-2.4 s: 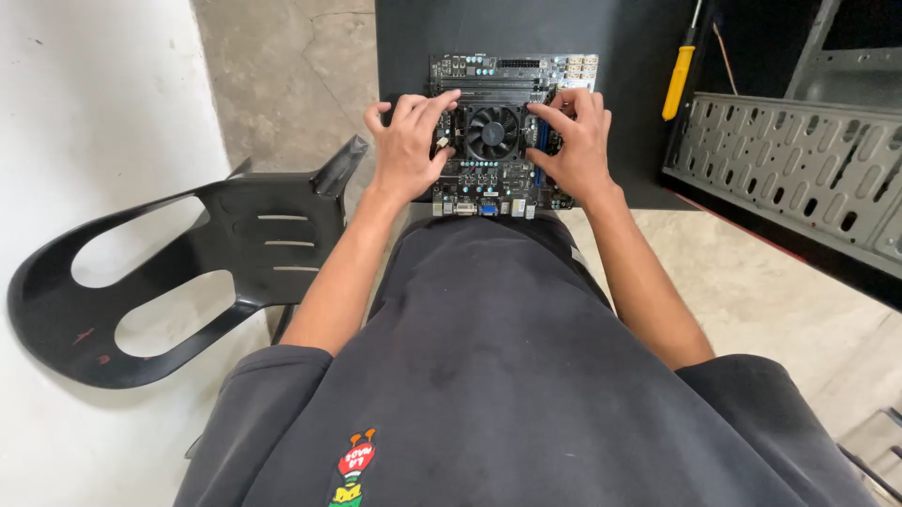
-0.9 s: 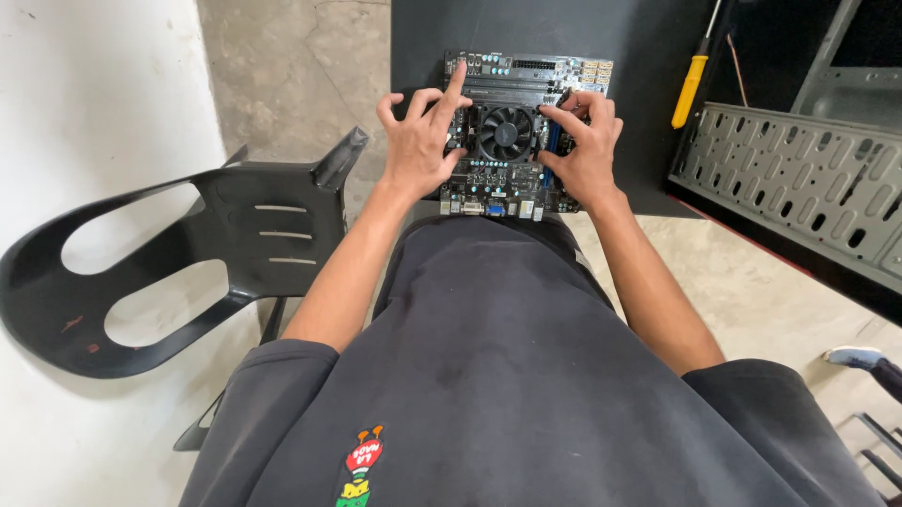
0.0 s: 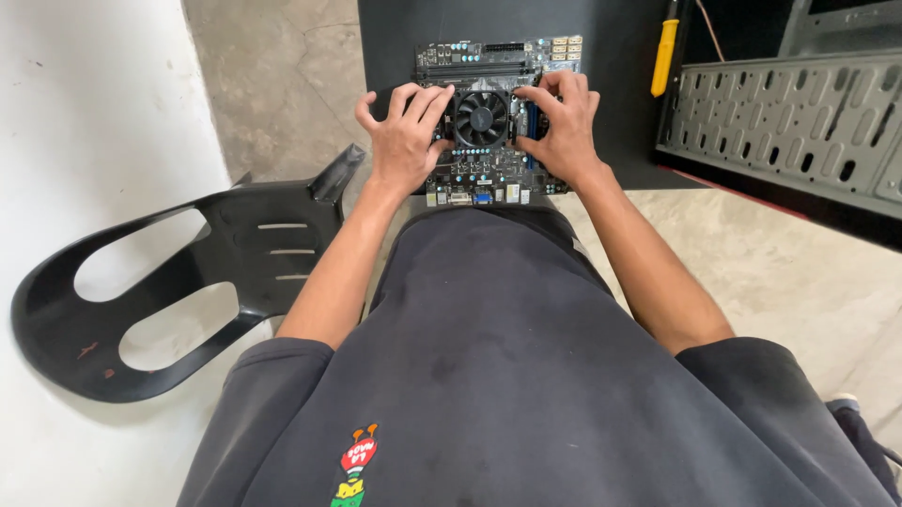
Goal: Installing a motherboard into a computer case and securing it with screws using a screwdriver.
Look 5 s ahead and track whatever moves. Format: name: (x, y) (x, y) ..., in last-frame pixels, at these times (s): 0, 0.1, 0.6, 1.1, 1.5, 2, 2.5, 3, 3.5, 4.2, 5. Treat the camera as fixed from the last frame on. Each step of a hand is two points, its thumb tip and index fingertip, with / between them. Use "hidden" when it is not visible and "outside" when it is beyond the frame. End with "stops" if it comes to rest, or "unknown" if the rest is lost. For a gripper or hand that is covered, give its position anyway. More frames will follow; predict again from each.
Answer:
black CPU cooler fan: (481, 118) (481, 119) (480, 109) (477, 100) (477, 94) (475, 104) (477, 110) (477, 113) stops
right hand: (522, 136)/(520, 94) (517, 142)/(520, 95) (510, 137)/(516, 92) (507, 135)/(516, 98) (509, 132)/(516, 100) (504, 134)/(512, 91) (508, 130)/(510, 89) (512, 131)/(508, 90) (512, 134)/(508, 91) (490, 143)/(506, 82) (467, 143)/(458, 90)

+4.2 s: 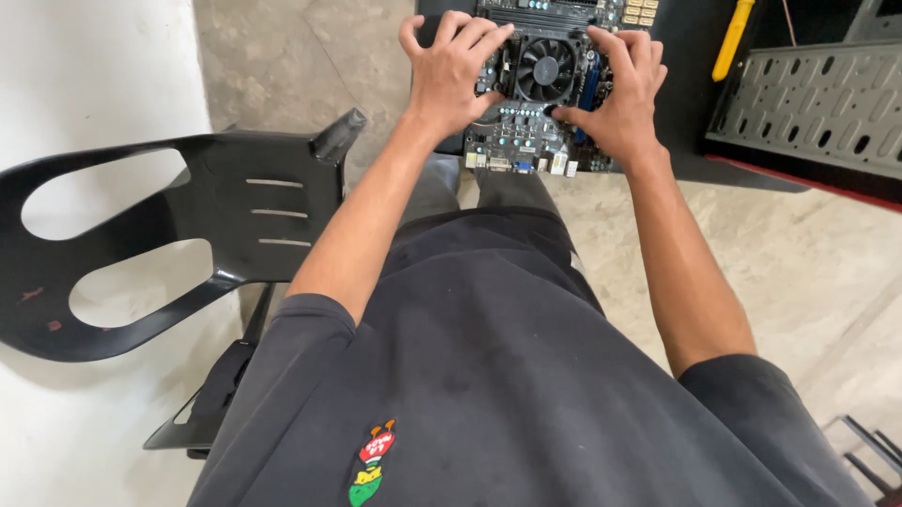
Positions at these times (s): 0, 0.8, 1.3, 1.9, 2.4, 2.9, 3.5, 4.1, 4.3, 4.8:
right hand: (550, 106)/(590, 33) (530, 100)/(540, 32) (530, 100)/(539, 32) (568, 111)/(588, 49) (579, 95)/(585, 48) (573, 94)/(581, 48) (583, 97)/(582, 46) (578, 100)/(586, 44) (574, 103)/(593, 44) (572, 99)/(588, 50)

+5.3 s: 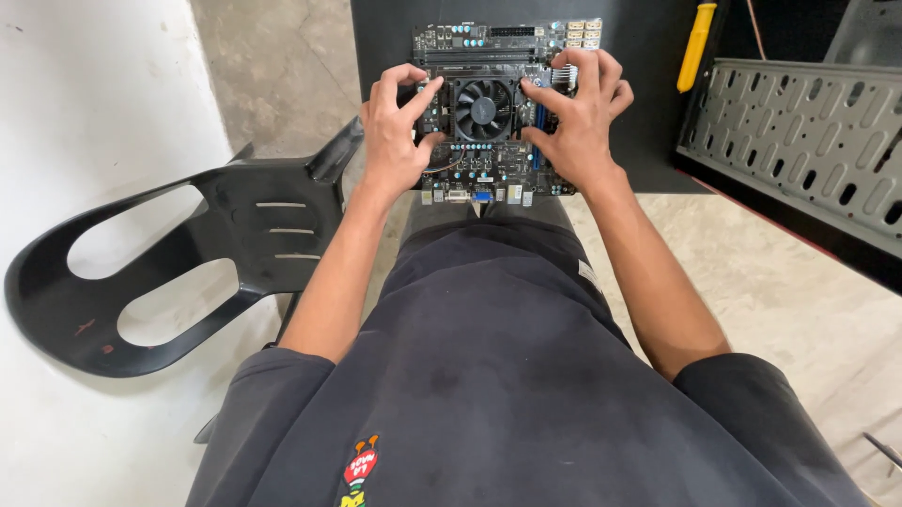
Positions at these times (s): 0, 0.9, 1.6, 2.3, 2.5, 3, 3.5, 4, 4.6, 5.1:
yellow-handled screwdriver: (702, 25) (702, 25) (702, 25) (656, 25) (644, 68) (744, 23) (545, 114) (490, 117) (467, 67) (458, 62)
small metal screw: hidden hidden hidden hidden hidden outside (387, 52) (375, 105) (434, 81) hidden
right hand: (518, 132)/(525, 92) (519, 136)/(530, 94) (525, 151)/(539, 80) (630, 66)/(671, 22) (628, 94)/(660, 53) (753, 32)/outside (542, 129)/(511, 119) (456, 135)/(446, 116) (458, 71)/(462, 76) (470, 53)/(483, 71)

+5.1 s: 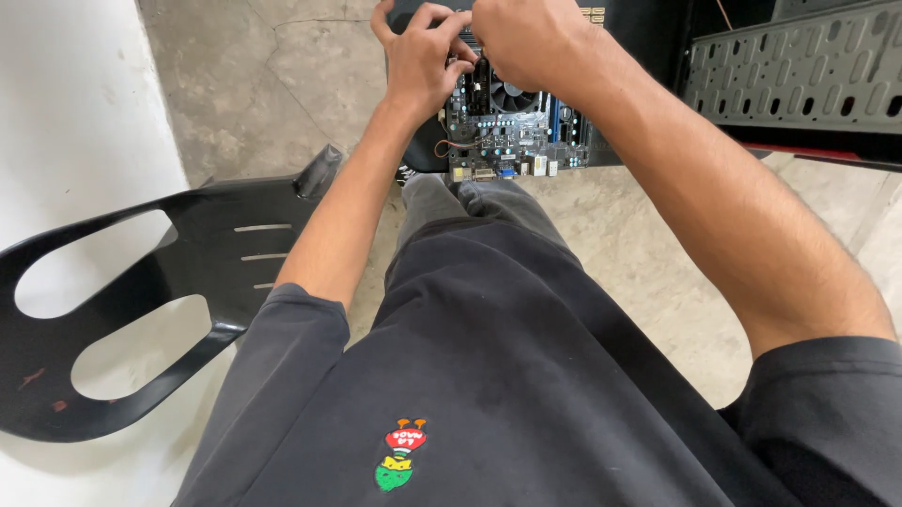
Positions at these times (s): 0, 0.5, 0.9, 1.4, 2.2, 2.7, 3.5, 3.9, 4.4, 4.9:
yellow-handled screwdriver: (483, 49) (488, 51) (491, 52) (495, 47) (497, 56) (510, 67) (520, 55) (515, 66) stops
left hand: (466, 62)/(476, 13) (459, 74)/(473, 36) (469, 103)/(470, 32) (507, 121)/(483, 30) (509, 123)/(494, 37) (503, 126)/(501, 48) (489, 109)/(495, 52) (490, 80)/(498, 54) (492, 133)/(491, 36) (490, 120)/(494, 53)
right hand: (503, 35)/(519, 48) (491, 52)/(500, 41) (507, 43)/(499, 41) (499, 46)/(499, 35) (482, 70)/(476, 20) (508, 75)/(497, 43) (513, 116)/(505, 58) (515, 121)/(506, 60) (511, 122)/(502, 53) (521, 112)/(525, 33)

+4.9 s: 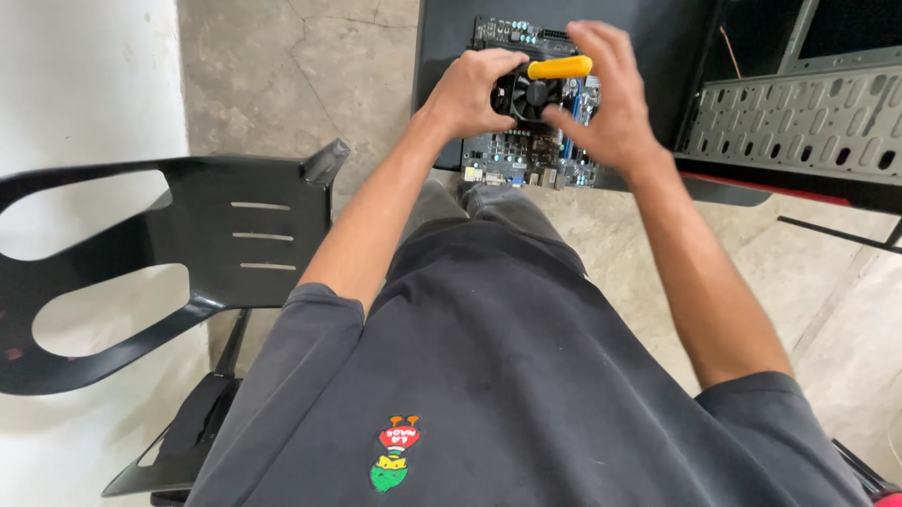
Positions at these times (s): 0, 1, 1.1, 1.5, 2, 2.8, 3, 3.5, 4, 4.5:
black CPU cooler fan: (534, 94) (535, 101) (533, 104) (528, 123) (516, 121) (518, 95) (518, 92) (517, 90) (517, 89) (515, 100)
left hand: (512, 120)/(525, 55) (516, 128)/(510, 84) (517, 124)/(507, 89) (521, 137)/(516, 79) (505, 131)/(514, 70) (505, 110)/(506, 49) (503, 115)/(507, 47) (513, 120)/(514, 49) (503, 110)/(501, 33) (506, 107)/(512, 46)
right hand: (546, 111)/(564, 32) (530, 68)/(531, 44) (524, 58)/(536, 67) (488, 60)/(492, 69) (482, 57)/(481, 56) (493, 22)/(495, 36) (495, 15)/(494, 25) (474, 46)/(481, 55) (496, 23)/(496, 26) (489, 51)/(494, 44)

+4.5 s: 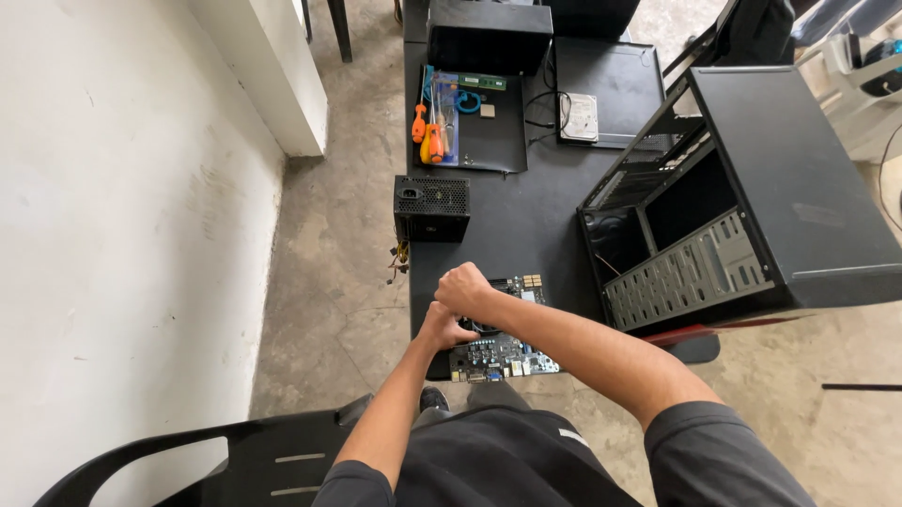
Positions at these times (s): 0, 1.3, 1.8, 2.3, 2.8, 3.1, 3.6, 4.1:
black CPU cooler fan: (482, 325) (486, 315) (488, 314) (490, 308) (491, 318) stops
left hand: (476, 330)/(471, 294) (476, 331)/(459, 289) (476, 328)/(463, 294) (484, 326)/(455, 277) (482, 332)/(451, 274) (483, 332)/(465, 294) (486, 331)/(469, 301) (488, 331)/(474, 296)
right hand: (454, 299)/(457, 295) (460, 297)/(464, 292) (456, 292)/(458, 290) (460, 279)/(464, 282) (465, 290)/(469, 283) (471, 286)/(476, 297) (471, 290)/(471, 298) (476, 294)/(474, 291)

